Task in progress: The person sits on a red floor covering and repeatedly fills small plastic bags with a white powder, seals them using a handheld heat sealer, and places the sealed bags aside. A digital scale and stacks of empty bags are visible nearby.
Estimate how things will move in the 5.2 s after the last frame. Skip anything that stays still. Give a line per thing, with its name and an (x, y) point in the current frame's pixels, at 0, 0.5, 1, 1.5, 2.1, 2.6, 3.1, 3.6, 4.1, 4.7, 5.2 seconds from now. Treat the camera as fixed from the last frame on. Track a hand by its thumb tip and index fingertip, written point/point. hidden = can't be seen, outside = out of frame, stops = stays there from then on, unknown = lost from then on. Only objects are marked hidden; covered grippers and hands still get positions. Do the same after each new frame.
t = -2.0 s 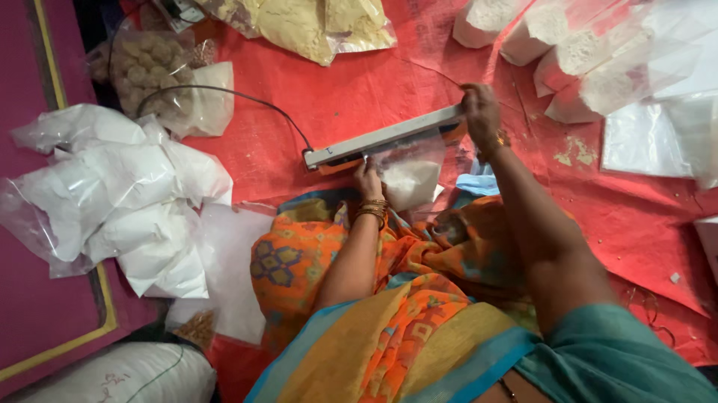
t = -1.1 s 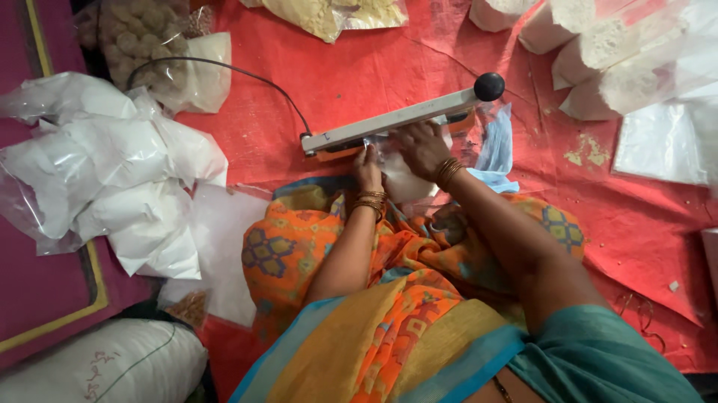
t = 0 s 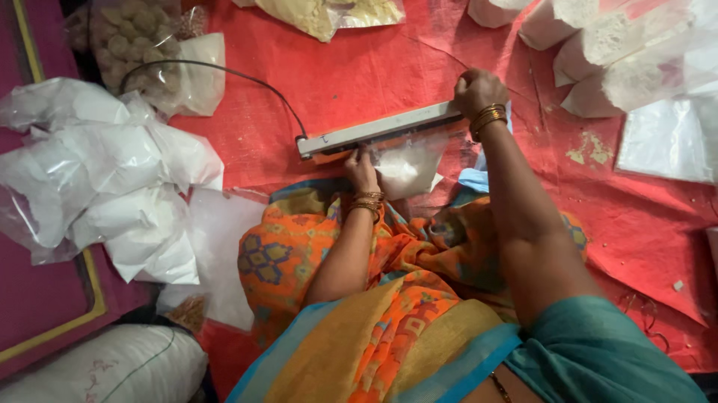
small clear bag of white powder: (406, 168) (401, 164) (400, 160) (406, 173) (423, 277) (434, 66) hidden hidden hidden hidden hidden
small clear bag of white powder: (608, 90) (608, 90) (608, 90) (608, 90) (608, 90) (608, 90) (608, 90) (608, 90) (581, 88) (547, 139) (421, 163)
left hand: (364, 144)/(370, 148) (361, 142)/(367, 145) (364, 139)/(365, 136) (383, 169)/(386, 170) (408, 245)/(411, 246) (337, 186)/(337, 180) (342, 195)/(340, 193) (341, 200)/(332, 195) (345, 202)/(339, 195) (370, 195)/(367, 176) (378, 214)/(384, 204)
right hand: (463, 79)/(462, 79) (461, 75)/(463, 75) (446, 150)/(463, 125) (452, 137)/(450, 128) (404, 248)/(381, 244) (473, 89)/(440, 72) (437, 125)/(424, 120) (564, 109)/(571, 89) (605, 60)/(608, 61) (609, 91)/(594, 93) (412, 183)/(409, 177)

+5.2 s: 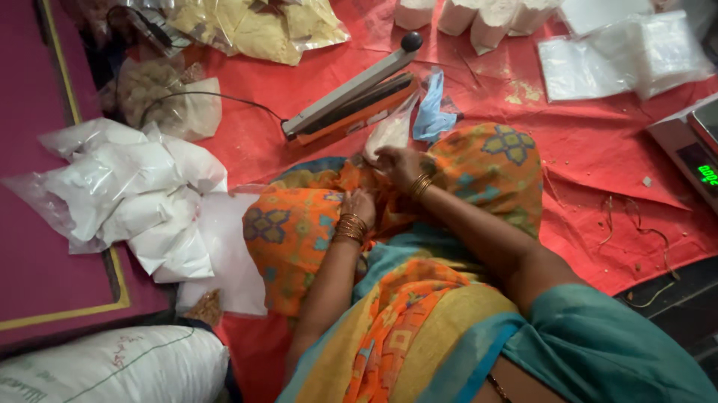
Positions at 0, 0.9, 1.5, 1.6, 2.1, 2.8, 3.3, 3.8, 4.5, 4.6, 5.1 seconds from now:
light blue cloth: (432, 112) (426, 112) (431, 108) (431, 111) (439, 113) (435, 124) (445, 112) (438, 114) (427, 125) stops
left hand: (369, 203)/(374, 195) (365, 209)/(367, 204) (367, 208)/(369, 190) (371, 209)/(372, 194) (381, 222)/(379, 219) (391, 218)/(386, 217) (390, 171)/(386, 175) (390, 177)/(385, 182) (380, 172)/(376, 177) stops
right hand: (384, 155)/(381, 151) (425, 143)/(425, 136) (431, 117)/(429, 116) (434, 117)/(431, 116) (442, 140)/(445, 133) (436, 151)/(434, 148) (440, 144)/(439, 145) (425, 149)/(427, 150) (418, 158)/(416, 156) stops

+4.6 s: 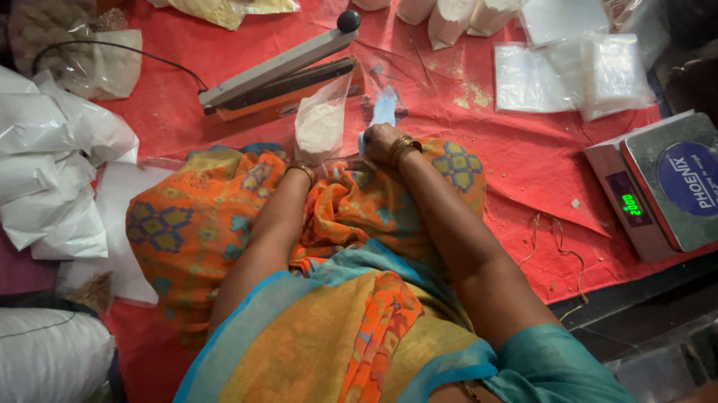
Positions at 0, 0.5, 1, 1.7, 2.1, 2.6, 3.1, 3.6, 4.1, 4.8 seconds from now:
light blue cloth: (384, 110) (384, 114) (382, 115) (393, 113) (396, 114) (398, 116) (399, 122) (394, 130) (366, 143) (326, 159)
left hand: (329, 155)/(325, 159) (331, 153)/(327, 156) (333, 150)/(329, 151) (337, 158)/(332, 156) (337, 164)/(333, 163) (338, 165)/(327, 155) (351, 166)/(345, 155) (352, 165)/(352, 151) (342, 164)/(336, 142) (293, 140)/(300, 148)
right hand: (370, 148)/(368, 145) (371, 152)/(369, 149) (356, 158)/(361, 155) (367, 157)/(369, 153) (366, 156)/(372, 154) (374, 157)/(378, 157) (370, 163)/(374, 162) (370, 158)/(371, 156) (367, 131)/(369, 135) (352, 177)/(354, 177)

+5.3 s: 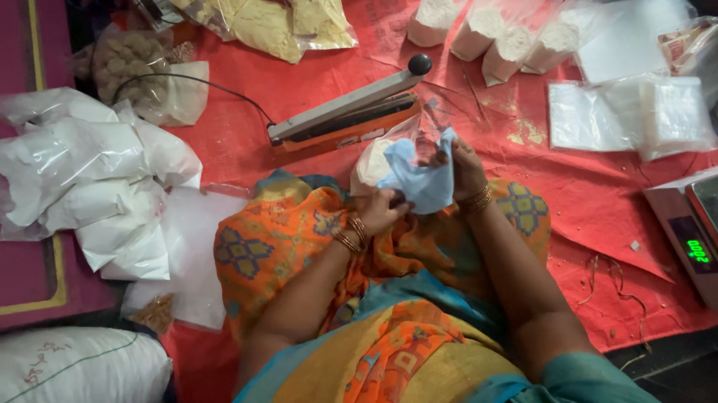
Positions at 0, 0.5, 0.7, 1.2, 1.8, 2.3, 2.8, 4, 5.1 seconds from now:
small clear bag of white powder: (374, 163) (385, 161) (379, 170) (379, 168) (375, 176) (372, 177) (384, 182) (390, 189) (411, 170)
light blue cloth: (422, 177) (454, 145) (434, 152) (404, 183) (434, 162) (432, 171) (418, 187) (423, 170) (447, 176)
left hand: (409, 206)/(405, 205) (381, 184)/(376, 168) (379, 174)/(375, 167) (370, 164)/(368, 162) (371, 167)/(368, 163) (365, 164)/(363, 162) (364, 161)/(362, 154) (371, 201)/(369, 204) (381, 193)/(381, 181)
right hand: (456, 144)/(446, 149) (458, 149)/(445, 123) (391, 179)/(393, 157) (394, 175)/(396, 178) (371, 184)/(374, 178) (379, 184)/(378, 184) (418, 192)/(416, 186) (416, 210)/(414, 206) (389, 197)/(389, 195)

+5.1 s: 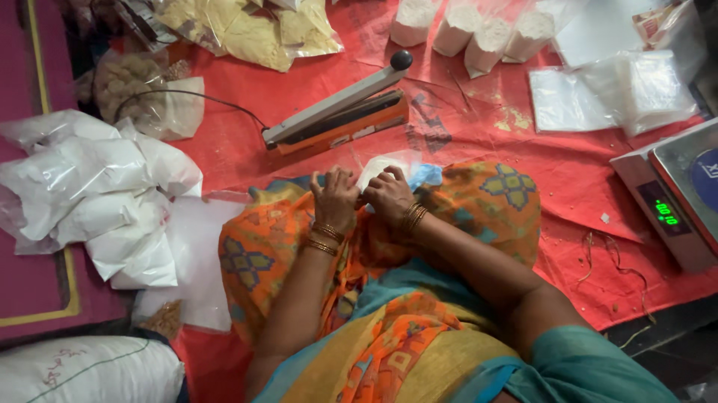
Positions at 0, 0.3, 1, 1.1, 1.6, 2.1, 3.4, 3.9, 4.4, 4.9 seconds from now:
small clear bag of white powder: (378, 170) (377, 179) (366, 185) (364, 187) (369, 186) (370, 182) (368, 185) (367, 190) (367, 191) (376, 179)
light blue cloth: (423, 176) (424, 173) (403, 182) (403, 184) (413, 169) (437, 138) (414, 123) stops
left hand: (359, 196)/(357, 185) (355, 191)/(355, 194) (330, 182)/(332, 186) (325, 182)/(328, 184) (353, 195)/(349, 200) (352, 196)/(339, 178) (341, 206)/(327, 187) (345, 199)/(337, 187) (340, 188)/(342, 188) (346, 170)/(347, 169)
right hand: (367, 200)/(368, 199) (393, 203)/(391, 200) (404, 197)/(401, 196) (404, 198)/(401, 197) (399, 195)/(397, 191) (461, 135)/(460, 127) (446, 138)/(442, 122) (395, 186)/(392, 178) (394, 172)/(393, 173) (403, 138)/(404, 138)

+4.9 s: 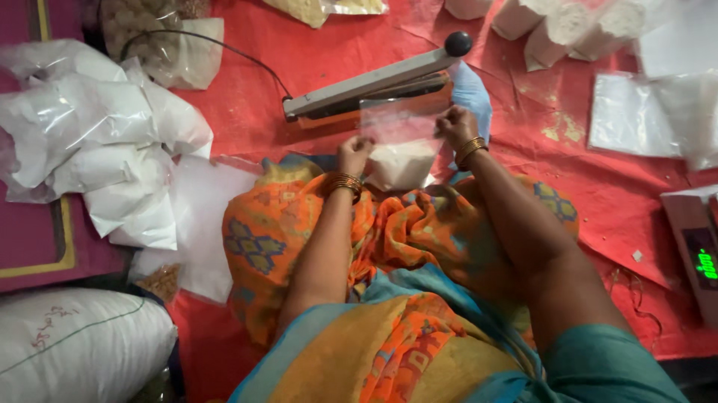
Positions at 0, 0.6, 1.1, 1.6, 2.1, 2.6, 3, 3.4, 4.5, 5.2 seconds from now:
left hand: (370, 141)/(372, 140) (370, 136)/(370, 146) (361, 125)/(362, 134) (360, 123)/(364, 134) (361, 128)/(363, 136) (360, 127)/(362, 135) (362, 126)/(363, 135) (362, 128)/(365, 134) (361, 125)/(365, 128) (367, 140)/(371, 143)
right hand: (438, 117)/(440, 118) (433, 109)/(436, 111) (440, 89)/(438, 90) (444, 47)/(444, 53) (445, 56)/(444, 60) (443, 56)/(443, 60) (443, 56)/(443, 59) (441, 55)/(443, 57) (384, 115)/(374, 105) (439, 112)/(443, 99)

